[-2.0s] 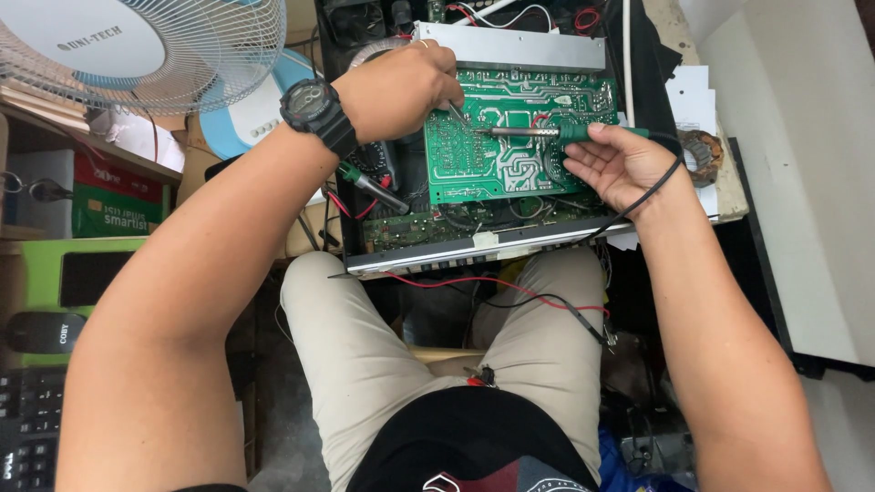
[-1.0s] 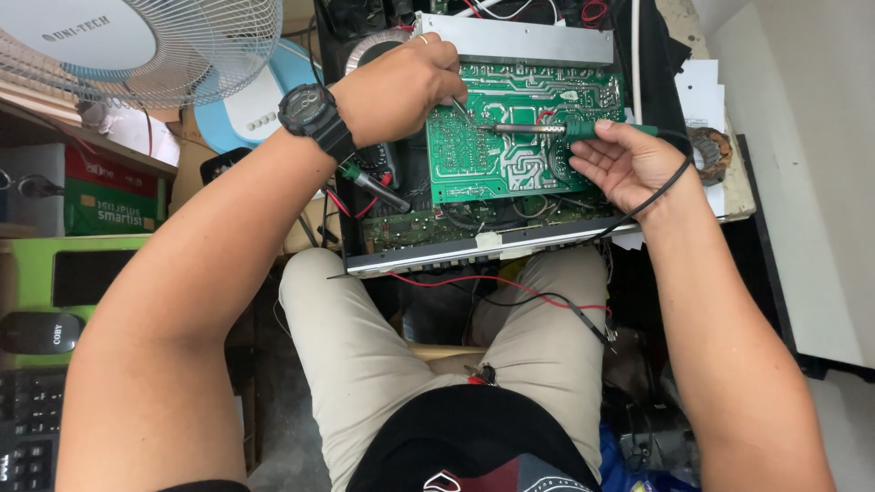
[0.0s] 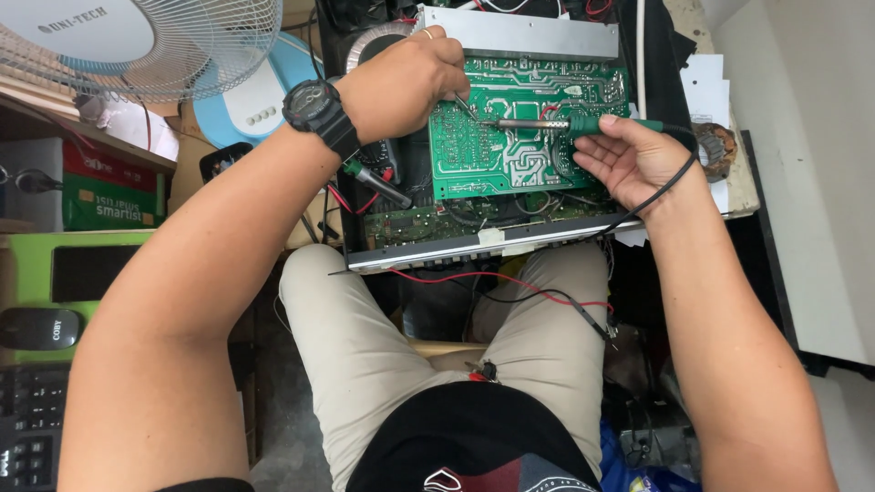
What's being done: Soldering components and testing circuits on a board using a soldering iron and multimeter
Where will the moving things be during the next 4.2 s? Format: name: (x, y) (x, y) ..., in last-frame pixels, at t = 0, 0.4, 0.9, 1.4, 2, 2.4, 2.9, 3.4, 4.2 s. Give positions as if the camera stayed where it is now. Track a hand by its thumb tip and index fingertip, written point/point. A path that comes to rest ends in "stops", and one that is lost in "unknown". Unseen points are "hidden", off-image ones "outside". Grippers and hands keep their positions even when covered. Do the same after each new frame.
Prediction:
left hand: (433, 86)/(465, 98) (435, 89)/(465, 100) (440, 82)/(463, 99) (438, 81)/(467, 91) (439, 82)/(465, 95) (440, 82)/(464, 98) (421, 91)/(445, 107) (420, 92)/(464, 105) (416, 91)/(447, 116)

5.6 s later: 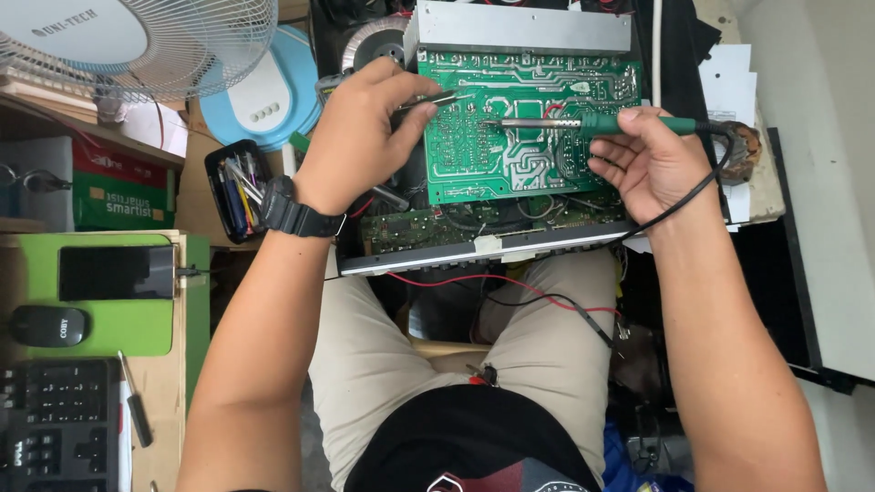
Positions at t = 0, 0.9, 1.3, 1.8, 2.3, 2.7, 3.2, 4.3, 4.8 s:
green-handled soldering iron: (591, 124) (589, 123) (590, 121) (614, 113) (593, 195) (610, 179) (603, 134) (592, 141) (591, 141)
metal tweezers: (428, 101) (421, 112) (423, 117) (433, 95) (437, 86) (441, 93) (461, 83) (465, 93) (463, 93)
left hand: (430, 107)/(437, 88) (426, 117)/(417, 110) (431, 120)/(424, 111) (425, 75)/(420, 78) (446, 96)/(416, 83) (437, 99)/(447, 95) (450, 70)/(464, 80) (465, 83)/(467, 96) (459, 92)/(465, 98)
right hand: (620, 116)/(637, 120) (619, 115)/(627, 120) (621, 114)/(628, 117) (651, 110)/(658, 115) (655, 221)/(629, 194) (685, 195)/(651, 180) (650, 121)/(634, 133) (634, 127)/(639, 128) (633, 126)/(638, 127)

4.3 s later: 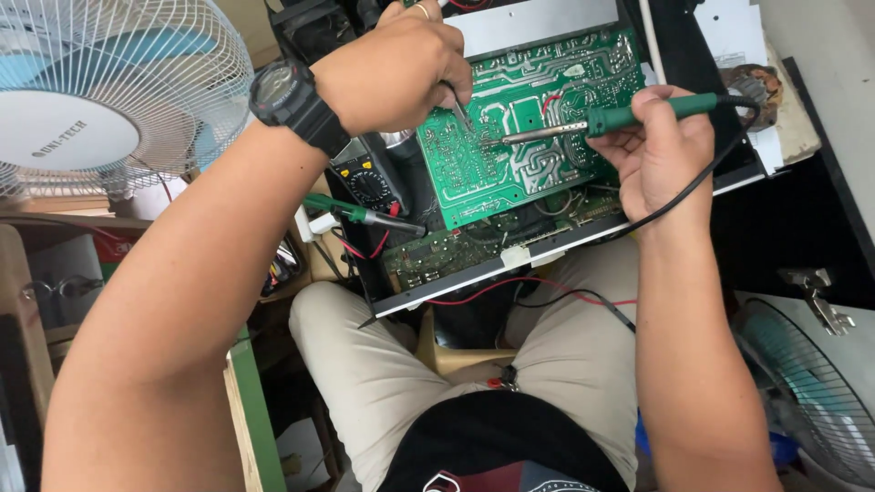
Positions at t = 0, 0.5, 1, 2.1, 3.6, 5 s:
green-handled soldering iron: (600, 122) (599, 122) (597, 122) (596, 118) (586, 81) (592, 81)
left hand: (455, 95)/(460, 107) (451, 105)/(459, 110) (450, 113)/(454, 114) stops
right hand: (642, 98)/(647, 97) (642, 98)/(646, 96) (640, 98)/(645, 96) (640, 95)/(643, 95) (619, 43)/(618, 49) (624, 50)/(627, 50)

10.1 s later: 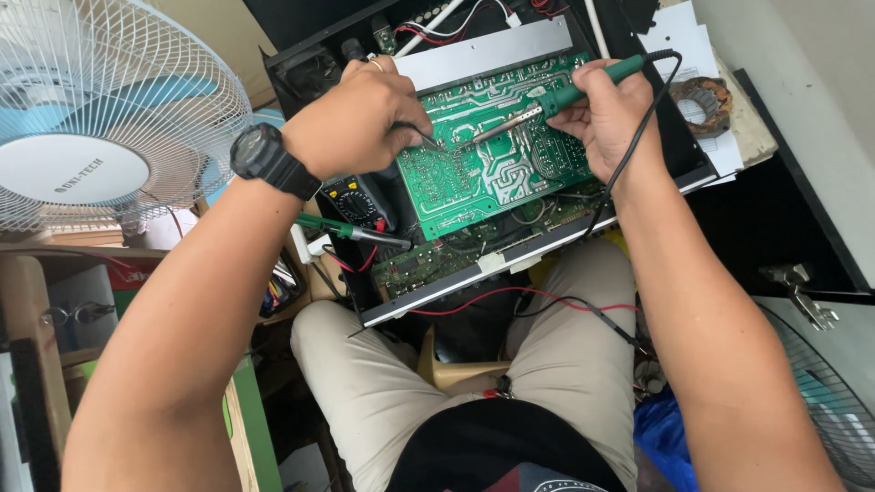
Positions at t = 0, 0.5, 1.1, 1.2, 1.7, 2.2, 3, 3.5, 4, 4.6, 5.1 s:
left hand: (416, 134)/(427, 141) (421, 135)/(428, 147) (423, 139)/(417, 145) (426, 138)/(416, 143) (420, 133)/(416, 133) (421, 138)/(418, 143) (422, 141)/(421, 142) (423, 141)/(421, 142) (422, 145)/(410, 152) (424, 148)/(417, 152) (431, 146)/(411, 154)
right hand: (581, 72)/(581, 77) (580, 74)/(583, 78) (592, 88)/(592, 89) (591, 89)/(592, 92) (590, 86)/(591, 89) (580, 87)/(582, 91) stops

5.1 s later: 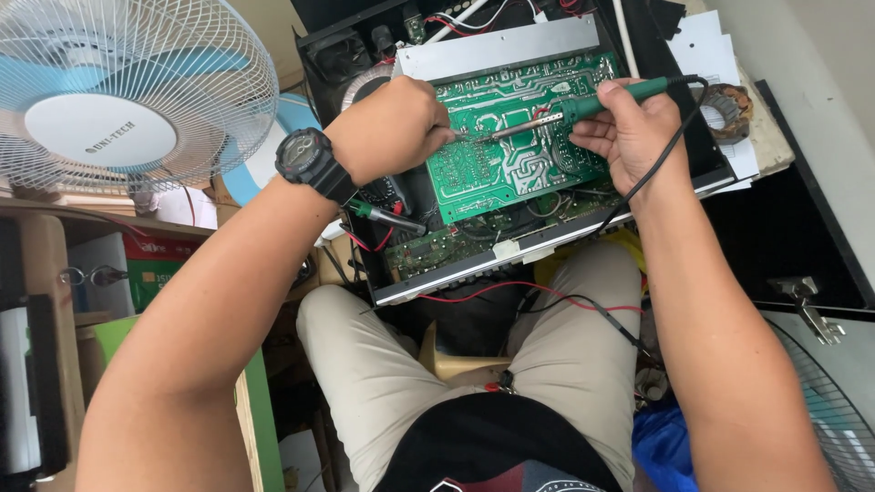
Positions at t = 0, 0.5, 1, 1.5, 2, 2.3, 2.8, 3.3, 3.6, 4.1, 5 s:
left hand: (454, 134)/(433, 141) (439, 130)/(452, 137) (444, 125)/(450, 134) (439, 125)/(454, 133) (443, 123)/(453, 128) (447, 124)/(453, 126) (441, 126)/(446, 130) (447, 123)/(450, 125) (447, 122)/(446, 122) (442, 126)/(445, 126) (422, 118)/(448, 130)

